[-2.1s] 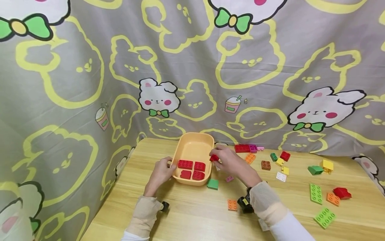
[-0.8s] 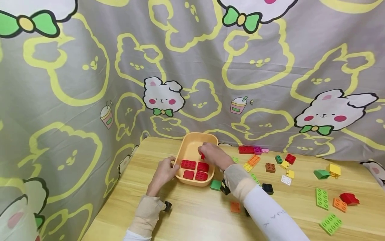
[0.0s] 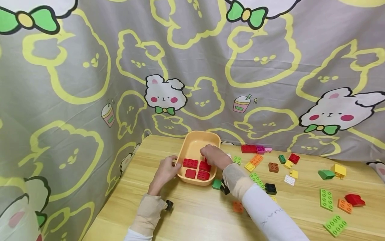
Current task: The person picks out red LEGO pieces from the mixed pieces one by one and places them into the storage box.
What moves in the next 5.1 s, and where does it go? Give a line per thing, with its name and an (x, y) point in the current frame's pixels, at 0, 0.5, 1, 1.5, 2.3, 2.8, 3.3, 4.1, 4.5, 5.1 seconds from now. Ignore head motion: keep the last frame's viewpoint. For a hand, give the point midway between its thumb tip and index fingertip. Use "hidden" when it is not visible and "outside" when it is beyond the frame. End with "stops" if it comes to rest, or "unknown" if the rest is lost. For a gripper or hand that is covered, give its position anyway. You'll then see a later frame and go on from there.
long red rectangular brick: (248, 149) (248, 149) (248, 149) (248, 149) (246, 150) (245, 148) (237, 146) (214, 144) (204, 146) (194, 153)
right hand: (208, 159) (210, 154) (229, 151) (243, 153) (245, 153) (242, 150) (233, 149) (213, 146) (201, 148) (194, 155)

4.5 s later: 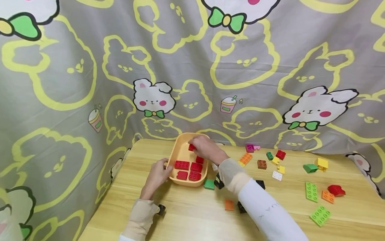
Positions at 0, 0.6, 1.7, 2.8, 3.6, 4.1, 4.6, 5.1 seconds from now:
long red rectangular brick: (193, 147) (185, 154) (187, 157) stops
right hand: (191, 149) (184, 157) (198, 150) (282, 165) (333, 186) (337, 191) unknown

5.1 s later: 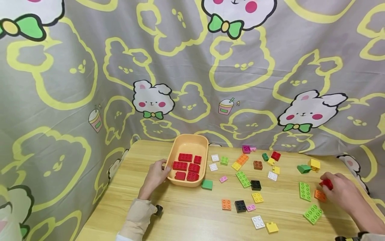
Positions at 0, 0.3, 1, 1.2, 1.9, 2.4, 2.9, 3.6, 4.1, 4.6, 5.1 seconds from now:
red irregular-shaped brick: (327, 183) (313, 178) (280, 170) (269, 167) (225, 150) (205, 146) (196, 148) (195, 153) stops
right hand: (325, 185) (311, 180) (276, 172) (266, 168) (222, 152) (202, 148) (195, 152) (196, 152) (195, 148) (214, 147) (236, 150)

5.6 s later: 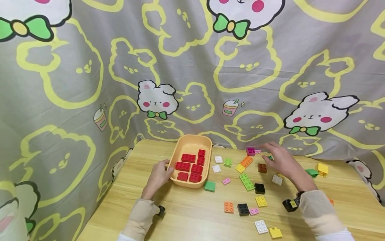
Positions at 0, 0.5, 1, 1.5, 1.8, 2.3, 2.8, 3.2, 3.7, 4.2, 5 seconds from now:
red square brick: (281, 158) (281, 158) (281, 158) (280, 157) (281, 158) (283, 159) (276, 155) (264, 153) (251, 154) (236, 152) (205, 146)
right hand: (261, 153) (276, 155) (281, 158) (280, 161) (281, 163) (282, 162) (274, 158) (262, 155) (248, 156) (233, 154) (203, 148)

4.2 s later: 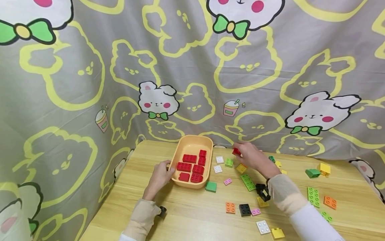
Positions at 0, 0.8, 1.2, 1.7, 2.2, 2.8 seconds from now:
red square brick: (237, 152) (206, 146) (196, 147) (192, 149) stops
right hand: (234, 155) (204, 148) (195, 149) (192, 151) stops

